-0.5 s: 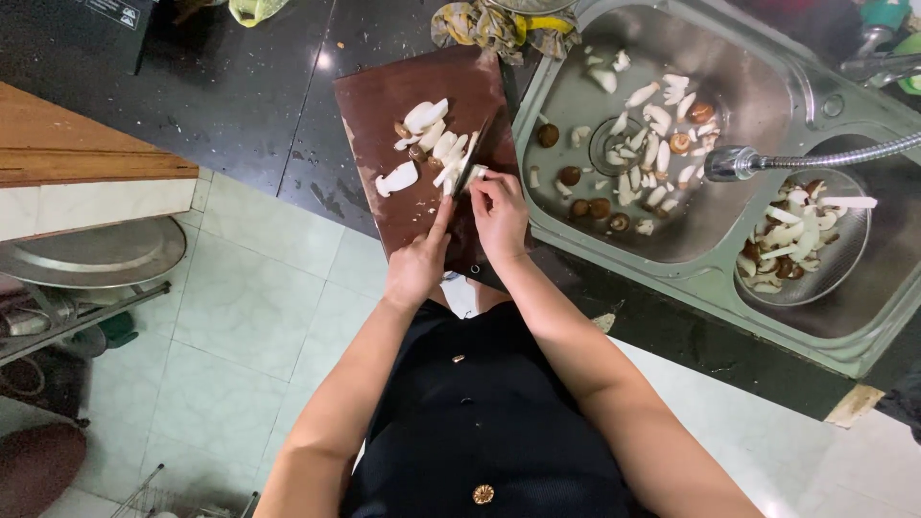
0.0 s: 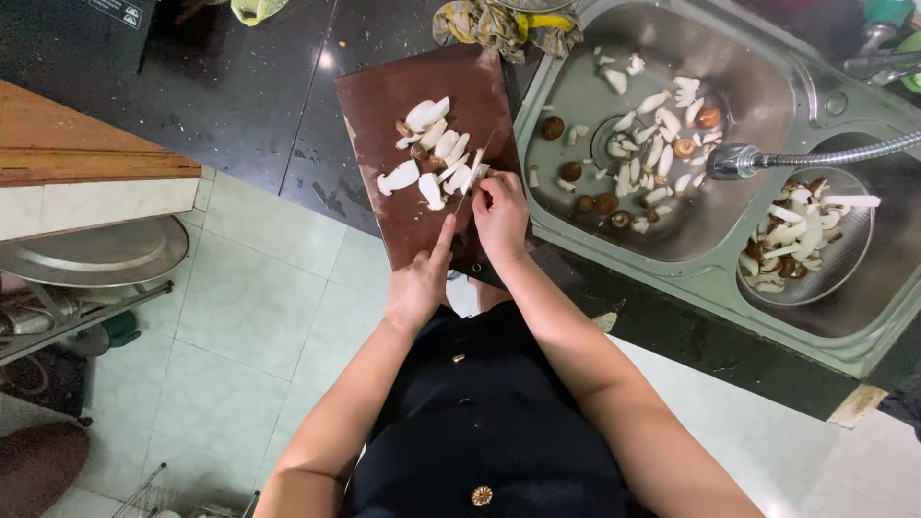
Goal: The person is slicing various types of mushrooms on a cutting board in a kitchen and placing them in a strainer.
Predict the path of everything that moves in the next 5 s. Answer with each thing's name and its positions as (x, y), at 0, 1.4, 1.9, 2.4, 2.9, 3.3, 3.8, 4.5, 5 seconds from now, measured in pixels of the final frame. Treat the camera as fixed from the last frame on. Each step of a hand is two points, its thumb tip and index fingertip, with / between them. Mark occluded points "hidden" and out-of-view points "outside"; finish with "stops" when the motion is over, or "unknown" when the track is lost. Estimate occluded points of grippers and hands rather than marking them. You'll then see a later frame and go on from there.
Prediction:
brown mushroom cap: (570, 171) (570, 171) (548, 173) (528, 175) (480, 175) (477, 174) (481, 175) (481, 178) (490, 164)
left hand: (446, 259)/(448, 219) (454, 256)/(458, 217) (444, 255)/(446, 215) (440, 251)/(441, 211) (443, 249)/(439, 209) (442, 253)/(440, 214) (445, 257)/(450, 219) (461, 237)/(462, 197) (436, 256)/(435, 216)
right hand: (478, 187)/(484, 186) (580, 155)/(580, 140) (552, 188)/(554, 184) (507, 181)/(526, 146) (493, 191)/(486, 176) (481, 184)/(485, 174) (486, 184)/(490, 179) (485, 182)/(489, 177) (510, 155)/(510, 142)

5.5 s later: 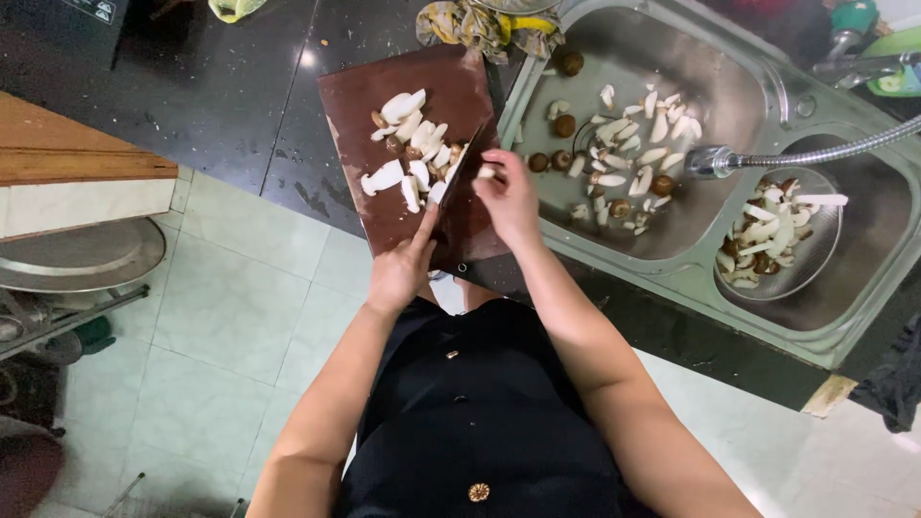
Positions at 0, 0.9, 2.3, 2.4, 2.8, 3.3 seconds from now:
kitchen knife: (459, 165) (460, 179) (342, 161) (368, 163) (405, 153) (423, 164)
brown mushroom cap: (488, 171) (467, 180) hidden hidden hidden hidden
pile of sliced mushrooms: (412, 148) (412, 148) (412, 148) (412, 148) (430, 174) (434, 180)
left hand: (432, 248)/(432, 207) (442, 263)/(437, 221) (356, 239)/(329, 200) (367, 239)/(346, 199) (393, 227)/(389, 186) (396, 240)/(396, 195)
right hand: (476, 183)/(485, 157) (467, 184)/(470, 181) (449, 200)/(487, 130) (442, 220)/(485, 134) (424, 223)/(466, 133) (413, 197)/(460, 130)

